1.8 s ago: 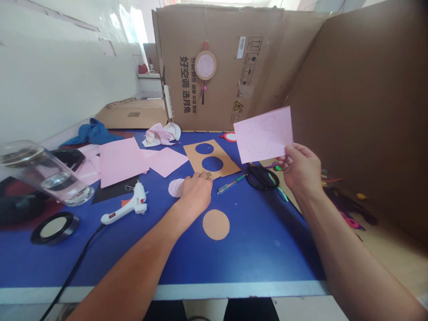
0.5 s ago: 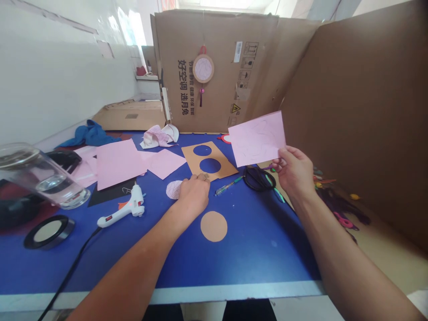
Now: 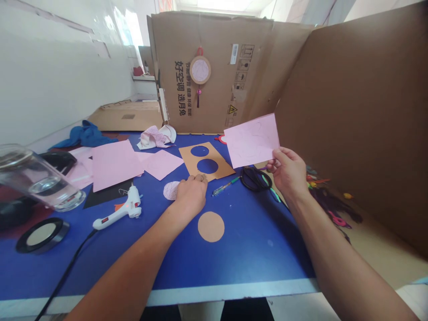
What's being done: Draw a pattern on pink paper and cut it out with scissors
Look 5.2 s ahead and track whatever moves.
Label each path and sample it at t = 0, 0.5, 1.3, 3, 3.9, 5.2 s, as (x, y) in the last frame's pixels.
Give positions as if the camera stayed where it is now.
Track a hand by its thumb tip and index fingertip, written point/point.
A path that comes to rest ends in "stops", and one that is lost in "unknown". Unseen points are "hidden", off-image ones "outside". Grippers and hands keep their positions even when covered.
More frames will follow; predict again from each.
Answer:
pink paper with drawn pattern: (253, 142) (249, 143) (195, 153) (169, 142) (217, 176) (197, 159)
black scissors: (253, 178) (253, 178) (253, 178) (321, 127) (248, 165) (252, 159)
left hand: (198, 190)/(206, 182) (202, 187)/(206, 183) (193, 155)/(189, 146) (167, 147)/(164, 137) (212, 171)/(212, 166) (192, 158)/(188, 146)
right hand: (271, 150)/(277, 150) (268, 150)/(274, 151) (261, 153)/(259, 152) (312, 140)/(323, 135) (254, 174)/(255, 168) (243, 186)/(229, 188)

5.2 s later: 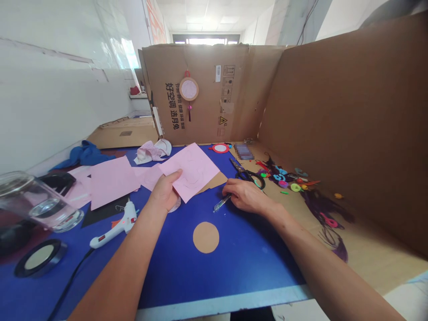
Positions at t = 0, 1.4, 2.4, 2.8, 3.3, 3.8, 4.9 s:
pink paper with drawn pattern: (189, 171) (192, 175) (209, 185) (214, 181) (215, 174) (213, 173) (211, 172)
green pen: (223, 202) (236, 191) (245, 202) stops
left hand: (185, 171)/(180, 160) (188, 174)/(186, 163) (203, 184)/(203, 177) (204, 183)/(205, 181) (205, 184)/(205, 184) (205, 182)/(204, 182) (203, 181)/(202, 180)
right hand: (236, 195)/(223, 197) (237, 190)/(229, 182) (224, 182)/(228, 183) (226, 179)/(236, 185) (229, 175)/(236, 181) stops

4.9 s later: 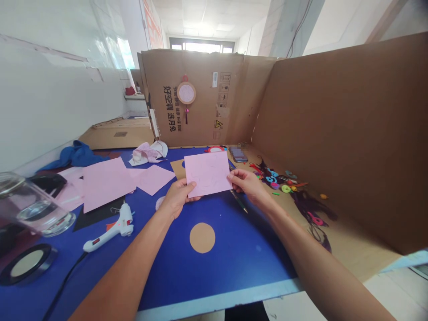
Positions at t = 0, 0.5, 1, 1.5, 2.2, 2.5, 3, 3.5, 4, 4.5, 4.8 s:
left hand: (200, 182)/(199, 182) (199, 180)/(198, 179) (199, 181)/(197, 179) (197, 179)/(197, 180) (190, 173)/(191, 180) (195, 176)/(196, 179) (198, 179)/(197, 176) (198, 179)/(196, 176) (196, 178)/(194, 174) (197, 179)/(197, 177) (197, 180)/(198, 179)
right hand: (226, 176)/(230, 180) (224, 177)/(229, 180) (224, 178)/(228, 180) (224, 178)/(230, 184) (222, 180)/(230, 186) (223, 179)/(230, 185) (223, 178)/(229, 183) (222, 180)/(228, 183) stops

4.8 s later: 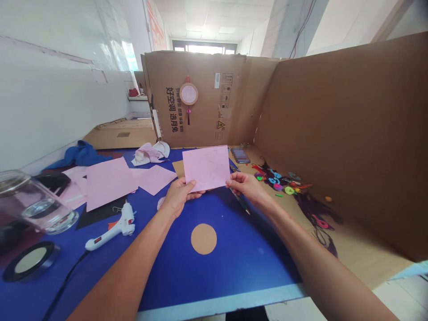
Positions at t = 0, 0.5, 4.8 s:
pink paper with drawn pattern: (207, 169) (206, 168) (184, 159)
left hand: (199, 180)/(199, 179) (201, 182)/(200, 181) (193, 174)/(191, 173)
right hand: (224, 183)/(229, 184) (225, 182)/(229, 183) (258, 188)/(235, 197)

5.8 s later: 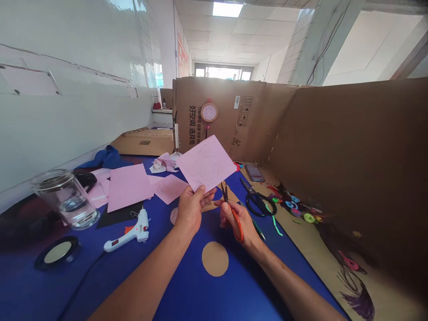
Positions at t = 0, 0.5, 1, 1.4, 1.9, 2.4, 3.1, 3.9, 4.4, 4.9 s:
pink paper with drawn pattern: (206, 165) (200, 163) (209, 189) (220, 197) (220, 197) (220, 197) (220, 197) (216, 200) stops
orange-handled scissors: (230, 209) (229, 208) (239, 199) (229, 207) (224, 210) (224, 210) (247, 198) (228, 207) stops
left hand: (208, 184)/(205, 181) (204, 183)/(201, 177) (205, 201)/(207, 199) (211, 190)/(211, 191) (217, 195)/(215, 193) (216, 193)/(215, 196) (218, 219)/(211, 224) (201, 206)/(203, 199) (200, 206)/(202, 198) (202, 203)/(202, 194)
right hand: (222, 203)/(216, 210) (223, 203)/(212, 210) (242, 191)/(225, 197) (218, 205)/(217, 210) (214, 209)/(222, 215) (213, 210)/(219, 213) (237, 192)/(239, 193) (231, 213)/(229, 210) stops

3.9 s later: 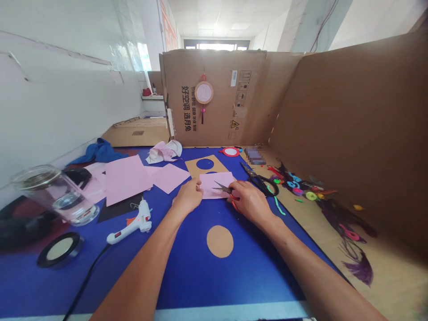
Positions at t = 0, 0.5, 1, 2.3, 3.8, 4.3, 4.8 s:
pink paper with drawn pattern: (216, 185) (215, 184) (216, 184) (229, 169) (217, 167) (197, 156) (197, 157)
orange-handled scissors: (229, 191) (227, 189) (228, 190) (253, 180) (262, 176) (237, 193) (230, 195)
left hand: (201, 193)/(203, 185) (201, 193)/(202, 184) (203, 189)/(201, 181) (210, 175)/(202, 159) (218, 178)/(213, 170) (207, 167)/(201, 162) (210, 168)/(204, 163)
right hand: (232, 197)/(230, 194) (233, 196)/(230, 193) (232, 195)/(230, 193) (239, 176)/(248, 179) (256, 164)/(251, 170) (225, 184)/(226, 193) (219, 190)/(221, 201)

